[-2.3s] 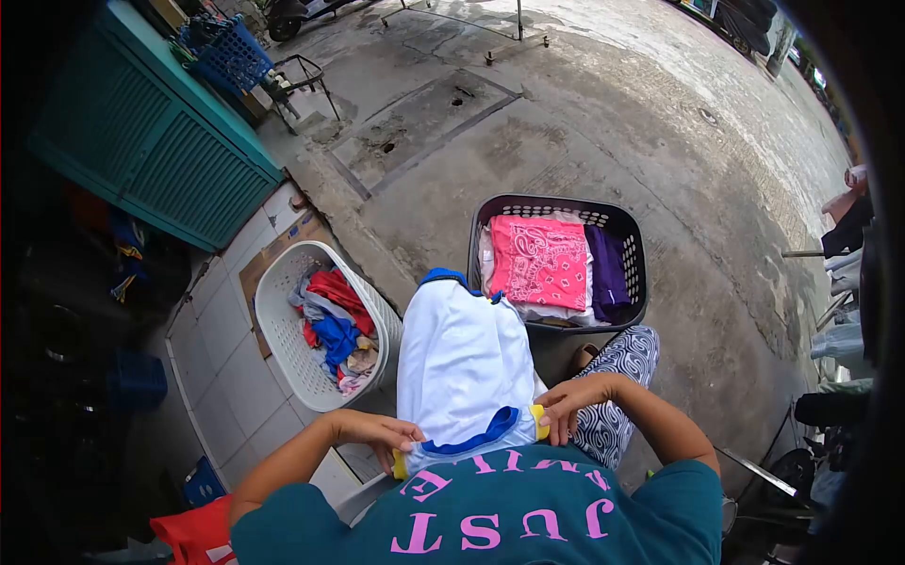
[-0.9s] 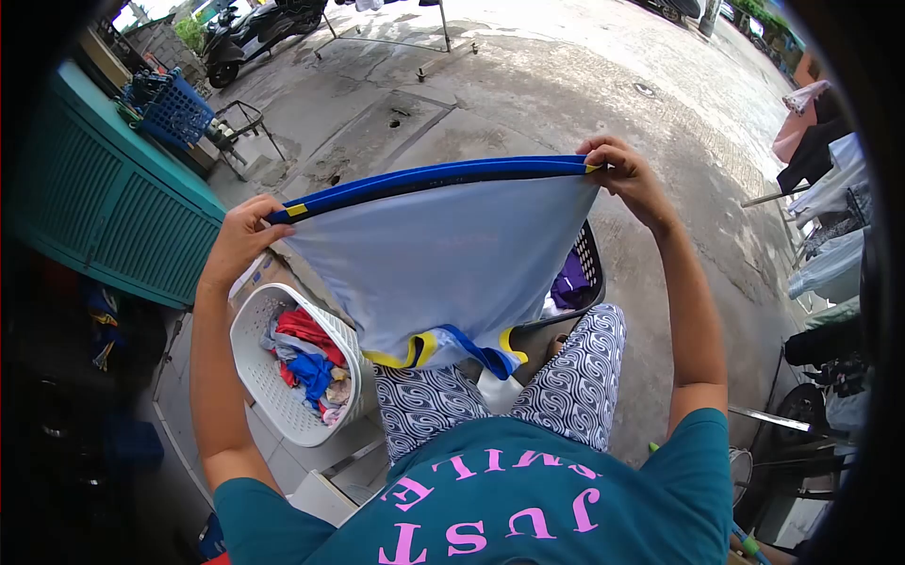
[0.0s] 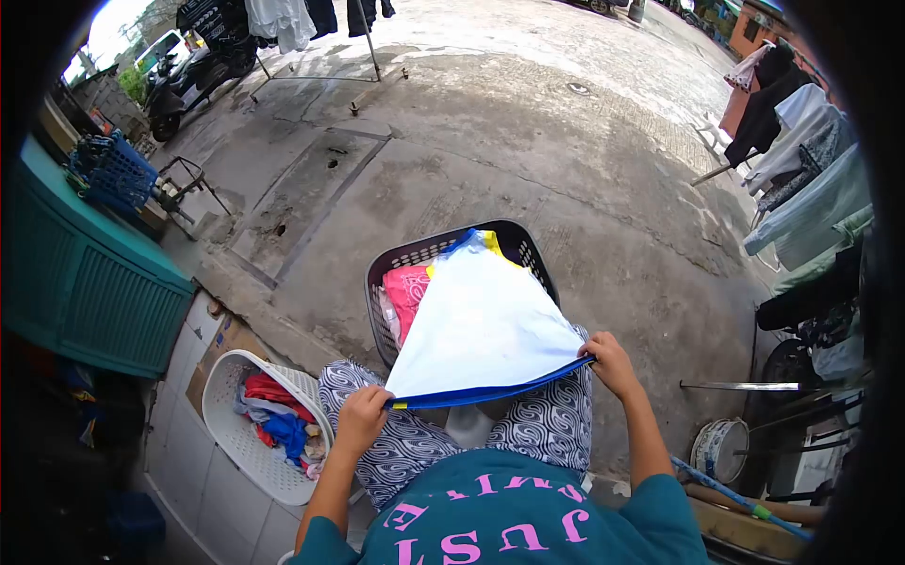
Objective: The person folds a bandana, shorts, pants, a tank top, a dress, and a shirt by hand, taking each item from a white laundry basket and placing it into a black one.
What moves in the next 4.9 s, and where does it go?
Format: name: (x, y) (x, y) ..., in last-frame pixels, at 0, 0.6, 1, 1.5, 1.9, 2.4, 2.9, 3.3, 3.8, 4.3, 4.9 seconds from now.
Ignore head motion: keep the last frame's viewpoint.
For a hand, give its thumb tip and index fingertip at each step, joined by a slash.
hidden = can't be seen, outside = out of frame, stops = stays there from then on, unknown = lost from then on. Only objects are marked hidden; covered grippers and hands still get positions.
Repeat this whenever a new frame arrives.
white tank top with blue and yellow trim: (478, 322) (469, 297) (463, 291) (450, 230) (453, 242) (447, 245) (458, 277) (452, 235) (464, 295) (464, 301) (463, 302)
left hand: (385, 409)/(389, 399) (358, 270)/(368, 257) (417, 319)/(416, 320) (330, 215)/(329, 208) (326, 227)/(333, 208) (330, 245)/(328, 225) (348, 256)/(344, 249) (354, 252)/(349, 249) (389, 337)/(392, 335) (393, 354)/(396, 348) (424, 379)/(404, 345)
right hand: (589, 361)/(585, 355) (565, 245)/(562, 242) (522, 305)/(526, 303) (559, 191)/(555, 186) (581, 202)/(576, 184) (571, 221)/(566, 205) (569, 240)/(567, 233) (564, 226)/(568, 221) (553, 299)/(553, 298) (550, 314)/(550, 312) (521, 333)/(533, 327)

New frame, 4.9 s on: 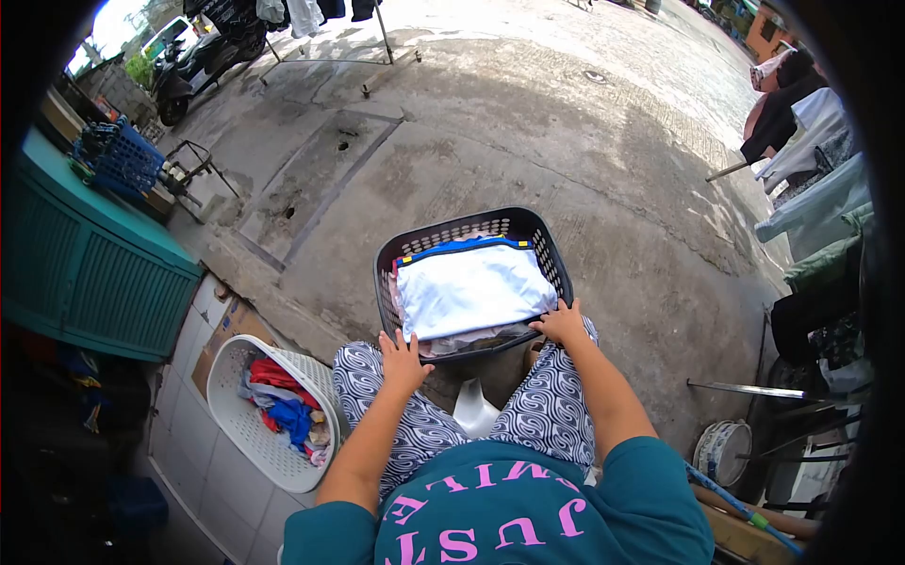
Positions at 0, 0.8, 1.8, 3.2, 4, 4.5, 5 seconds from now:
left hand: (431, 367)/(412, 332) (367, 349)/(348, 339) (360, 349)/(356, 343) (364, 346)/(357, 343) (351, 335)/(360, 338) (351, 332)/(355, 339) (358, 345)/(352, 335)

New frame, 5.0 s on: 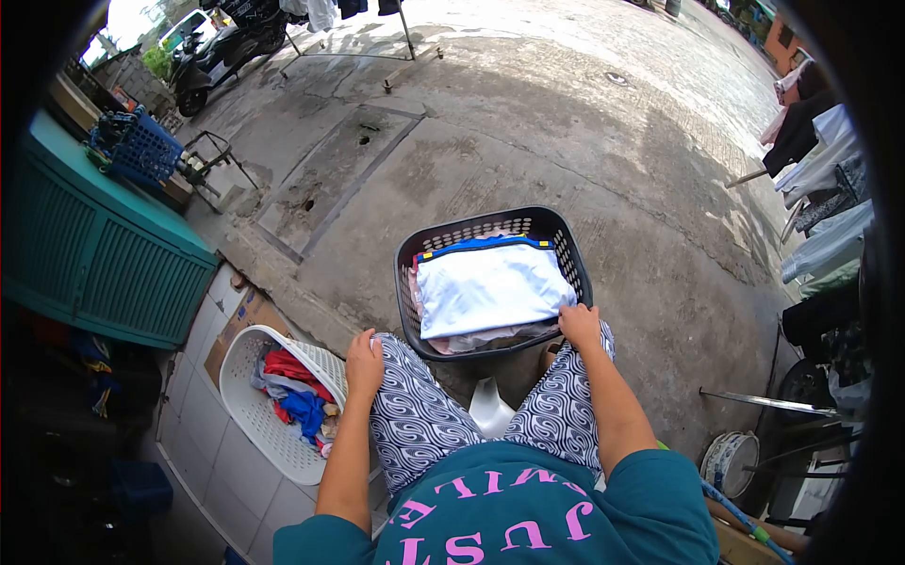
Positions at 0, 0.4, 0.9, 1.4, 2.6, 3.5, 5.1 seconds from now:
left hand: (377, 340)/(371, 330) (389, 347)/(386, 331) (387, 347)/(387, 332) (388, 344)/(384, 331) (386, 325)/(379, 327) (388, 326)/(376, 331) (307, 383)/(308, 382)

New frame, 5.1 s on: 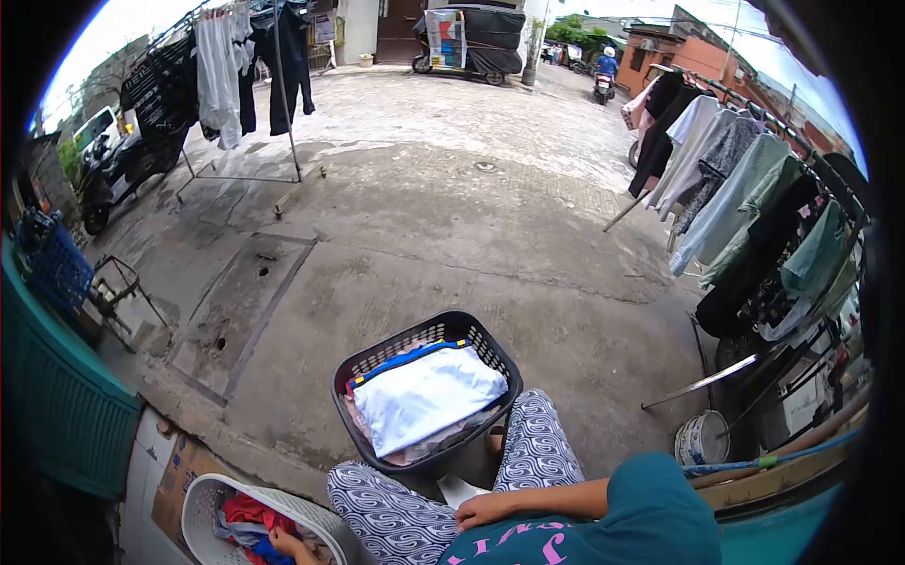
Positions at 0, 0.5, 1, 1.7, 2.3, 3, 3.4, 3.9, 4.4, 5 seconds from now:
red sleeveless shirt: (254, 511) hidden hidden (453, 459) (479, 457) (457, 425) (421, 386) (410, 347) (414, 351) (445, 404)

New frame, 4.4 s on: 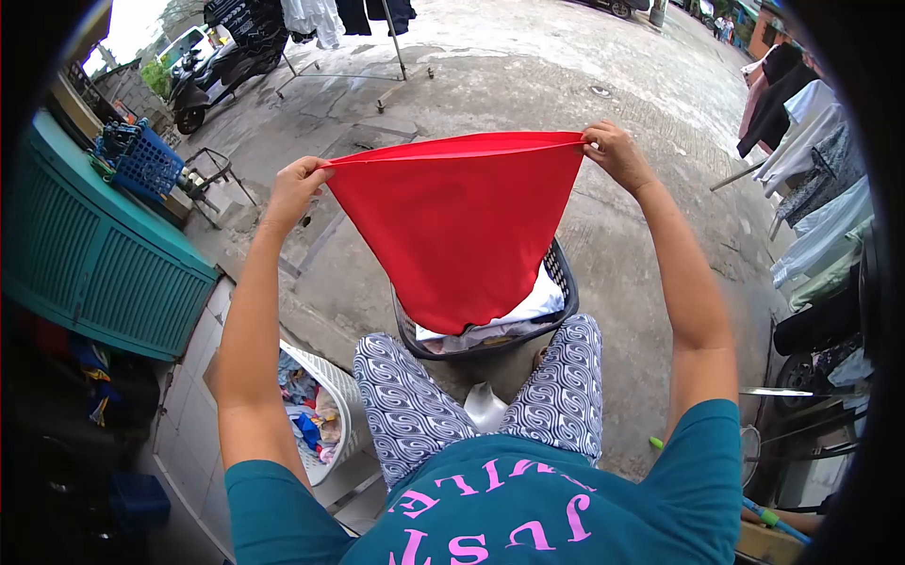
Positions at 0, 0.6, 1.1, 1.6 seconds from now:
red sleeveless shirt: (455, 229) (486, 299) (480, 298) (459, 289)
left hand: (328, 170)/(329, 173) (391, 365)/(397, 354) (390, 287)/(390, 278) (344, 333)/(342, 322)
right hand: (585, 149)/(586, 145) (602, 322)/(598, 313) (564, 262)/(563, 256) (502, 303)/(503, 285)

